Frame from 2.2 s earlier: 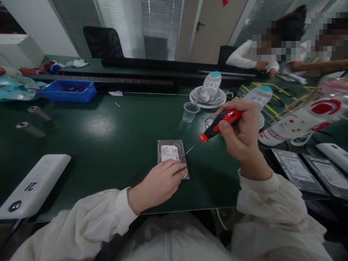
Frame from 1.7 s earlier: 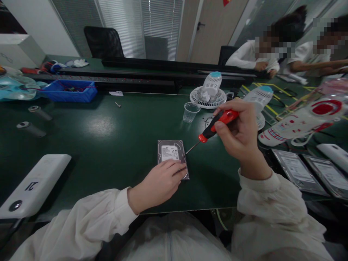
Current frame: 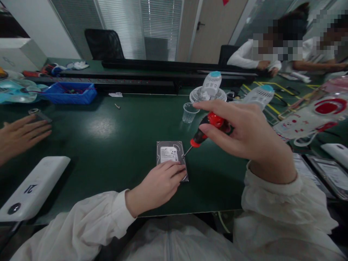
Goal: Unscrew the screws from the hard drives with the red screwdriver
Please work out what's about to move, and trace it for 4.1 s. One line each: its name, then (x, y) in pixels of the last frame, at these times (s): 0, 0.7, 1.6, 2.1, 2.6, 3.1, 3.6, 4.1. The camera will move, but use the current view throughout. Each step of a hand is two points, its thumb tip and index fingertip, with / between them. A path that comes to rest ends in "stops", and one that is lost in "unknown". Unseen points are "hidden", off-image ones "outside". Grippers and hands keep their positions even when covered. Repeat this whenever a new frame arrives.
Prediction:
right hand: (202, 126)/(193, 113) (203, 125)/(193, 112) (199, 126)/(193, 115) (198, 128)/(199, 114) (199, 127)/(194, 111) (200, 126)/(191, 113) (195, 118)/(195, 103) (199, 126)/(200, 114)

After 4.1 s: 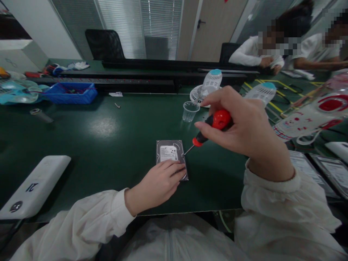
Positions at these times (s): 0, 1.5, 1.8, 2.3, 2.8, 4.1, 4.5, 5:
right hand: (198, 125)/(199, 111) (205, 119)/(196, 111) (193, 124)/(196, 111) (203, 121)/(197, 113) (202, 121)/(194, 109) (198, 128)/(190, 113) (200, 121)/(189, 103) (204, 123)/(192, 110)

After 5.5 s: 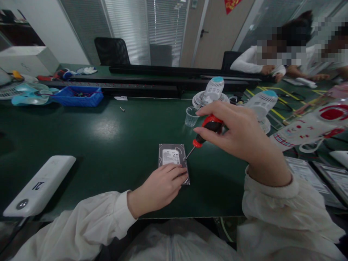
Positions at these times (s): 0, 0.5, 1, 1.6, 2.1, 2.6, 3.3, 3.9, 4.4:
right hand: (195, 128)/(197, 119) (203, 130)/(194, 121) (206, 129)/(197, 123) (199, 132)/(198, 122) (199, 130)/(195, 114) (201, 130)/(193, 115) (200, 128)/(198, 114) (200, 131)/(196, 114) (189, 134)/(199, 104)

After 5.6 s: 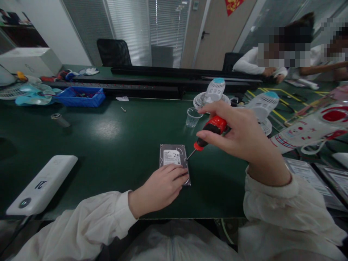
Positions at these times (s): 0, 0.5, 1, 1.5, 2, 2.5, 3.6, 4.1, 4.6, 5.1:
right hand: (196, 132)/(197, 115) (197, 135)/(196, 114) (205, 128)/(194, 112) (207, 128)/(193, 116) (207, 128)/(193, 118) (204, 129)/(194, 117) (197, 131)/(200, 113) (199, 132)/(198, 120) (199, 131)/(194, 114) (198, 126)/(202, 118)

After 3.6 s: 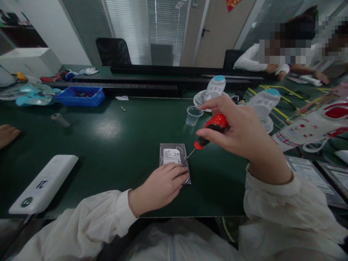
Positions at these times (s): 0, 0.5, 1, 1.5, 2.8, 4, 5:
right hand: (196, 129)/(199, 111) (198, 130)/(198, 118) (198, 129)/(194, 112) (197, 124)/(201, 116) (202, 135)/(193, 121) (198, 133)/(198, 120) (194, 136)/(195, 114)

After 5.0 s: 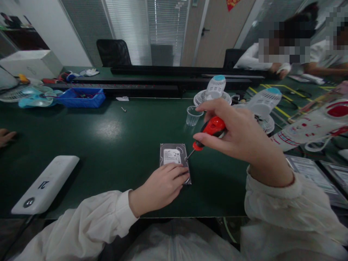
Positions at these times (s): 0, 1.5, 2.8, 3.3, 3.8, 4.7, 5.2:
red and black screwdriver: (204, 138) (205, 138) (206, 139) (202, 135) (201, 136) (225, 119) (220, 166)
right hand: (194, 136)/(195, 114) (197, 135)/(199, 123) (198, 129)/(199, 120) (197, 132)/(197, 116) (197, 136)/(196, 120) (222, 123)/(235, 113) (218, 167)/(227, 172)

